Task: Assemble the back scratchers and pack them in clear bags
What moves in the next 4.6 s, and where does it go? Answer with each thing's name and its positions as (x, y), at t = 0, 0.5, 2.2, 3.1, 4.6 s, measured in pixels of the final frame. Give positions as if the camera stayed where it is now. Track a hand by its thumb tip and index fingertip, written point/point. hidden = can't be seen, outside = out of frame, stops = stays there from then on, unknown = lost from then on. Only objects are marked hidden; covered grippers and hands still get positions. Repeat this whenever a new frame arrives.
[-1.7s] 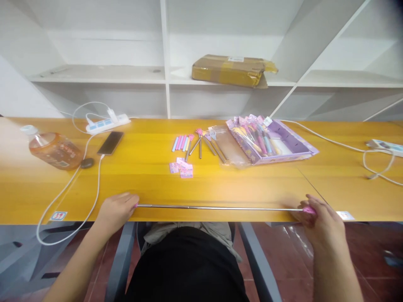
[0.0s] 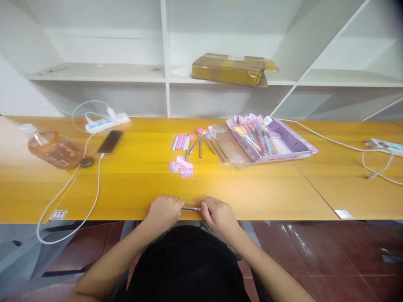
pink telescopic back scratcher: (189, 208) (189, 200) (204, 201) (192, 211) (192, 204)
left hand: (177, 208)/(177, 210) (145, 197)/(146, 201) (131, 195)/(132, 199) (177, 206)/(178, 211) (163, 199)/(165, 203)
right hand: (203, 202)/(205, 213) (231, 194)/(234, 208) (271, 191)/(278, 206) (206, 203)/(207, 217) (222, 203)/(217, 206)

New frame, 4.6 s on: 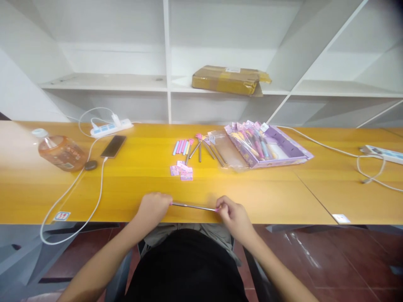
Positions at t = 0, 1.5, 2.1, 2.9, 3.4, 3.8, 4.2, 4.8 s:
pink telescopic back scratcher: (192, 206) (199, 203) (200, 207) (198, 210) (193, 211) stops
left hand: (164, 202)/(166, 206) (123, 191)/(123, 197) (123, 199)/(122, 205) (163, 206)/(165, 210) (176, 208)/(179, 212) (178, 207)/(179, 212) (177, 206)/(178, 211) (179, 204)/(180, 210)
right hand: (221, 205)/(217, 209) (276, 207)/(277, 213) (280, 207)/(280, 212) (235, 202)/(233, 208) (214, 209)/(210, 213) (208, 210)/(204, 215) stops

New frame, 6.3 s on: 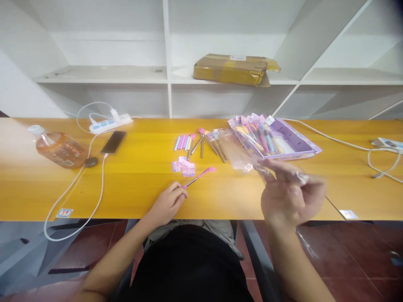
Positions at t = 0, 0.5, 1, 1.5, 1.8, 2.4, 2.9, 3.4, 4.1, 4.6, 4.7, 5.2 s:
pink telescopic back scratcher: (191, 181) (189, 179) (198, 186) (209, 204) (205, 211) (203, 208) (203, 207) (197, 201) (193, 201) (187, 194) (187, 194) (179, 193)
clear plastic bag: (277, 172) (166, 167) (172, 169) (149, 167) (146, 168) (155, 171) (159, 173) (156, 173) (159, 180) (152, 175) (153, 174) (155, 179)
left hand: (183, 195)/(188, 200) (185, 195)/(188, 200) (194, 209)/(192, 214) (171, 184)/(172, 192) (168, 182)/(170, 191) (177, 186)/(177, 192) (185, 195)/(184, 198) (176, 188)/(177, 197) (185, 195)/(187, 205) (172, 184)/(172, 193) (173, 185)/(173, 194) (179, 186)/(180, 191)
right hand: (291, 183)/(293, 186) (202, 212)/(202, 216) (194, 189)/(191, 191) (214, 204)/(208, 211) (206, 213)/(201, 213) (204, 210)/(199, 210) (203, 209)/(199, 210) (205, 206)/(200, 209) (199, 208)/(195, 210) (206, 209)/(201, 204) (206, 211)/(201, 206) (206, 216)/(202, 209)

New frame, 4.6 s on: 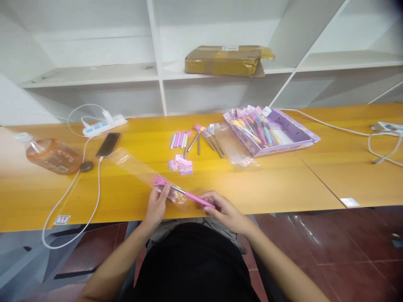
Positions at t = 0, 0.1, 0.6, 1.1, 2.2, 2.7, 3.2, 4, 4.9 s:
pink telescopic back scratcher: (184, 193) (185, 193) (175, 192) (173, 190) (173, 183) (177, 185) (180, 190) (181, 193) (182, 192)
clear plastic bag: (148, 175) (148, 175) (151, 180) (161, 182) (167, 176) (171, 175) (172, 180) (174, 184) (176, 184)
left hand: (168, 183)/(169, 192) (169, 184)/(170, 193) (175, 185)/(177, 190) (189, 197)/(190, 201) (192, 202)/(190, 207) (195, 210)/(197, 209) (199, 216)/(197, 212) (199, 217)/(201, 217) (197, 216)/(201, 217)
right hand: (204, 207)/(199, 202) (204, 209)/(199, 204) (204, 214)/(200, 207) (202, 210)/(202, 204) (200, 216)/(197, 217) (200, 216)/(195, 217) (198, 212)/(201, 212) (196, 220)/(208, 218) (201, 211)/(201, 218)

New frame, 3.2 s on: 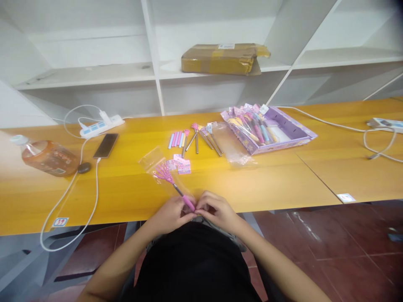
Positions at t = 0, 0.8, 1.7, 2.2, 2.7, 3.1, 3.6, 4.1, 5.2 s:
pink telescopic back scratcher: (178, 190) (179, 193) (181, 192) (180, 210) (181, 222) (182, 223) (184, 220) (185, 223) (194, 217)
clear plastic bag: (170, 180) (172, 184) (174, 183) (175, 203) (180, 217) (181, 217) (182, 216) (184, 218) (194, 214)
pink label card: (184, 169) (184, 169) (184, 169) (184, 169) (184, 169) (182, 168) (182, 164) (181, 186) (201, 162)
left hand: (198, 215)/(196, 211) (198, 216)/(200, 216) (196, 215)/(200, 216) (172, 192)/(178, 197) (178, 189)/(175, 186) (175, 185)/(177, 187) (180, 187)/(176, 180) (182, 190)/(181, 180) (195, 187)/(195, 176)
right hand: (196, 212)/(199, 211) (195, 219)/(207, 217) (199, 210)/(200, 218) (195, 235)/(199, 239) (193, 187)/(193, 189) (178, 165)/(181, 160) (180, 167)/(182, 163) (190, 185)/(182, 181) (202, 167)/(200, 167)

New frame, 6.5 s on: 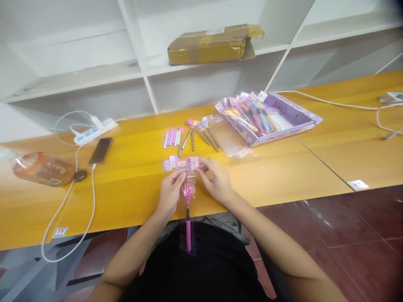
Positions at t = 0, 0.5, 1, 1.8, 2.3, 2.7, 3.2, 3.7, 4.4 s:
pink label card: (193, 163) (192, 165) (197, 166) (193, 164) (193, 167) (193, 171) (196, 178) (190, 172) (189, 174)
right hand: (198, 169)/(194, 162) (199, 170)/(193, 160) (199, 170)/(196, 170) (200, 169)/(200, 175) (200, 171)/(201, 177) (202, 173)/(204, 181) (203, 178)/(209, 186) (198, 175)/(196, 168) (199, 177)/(190, 169)

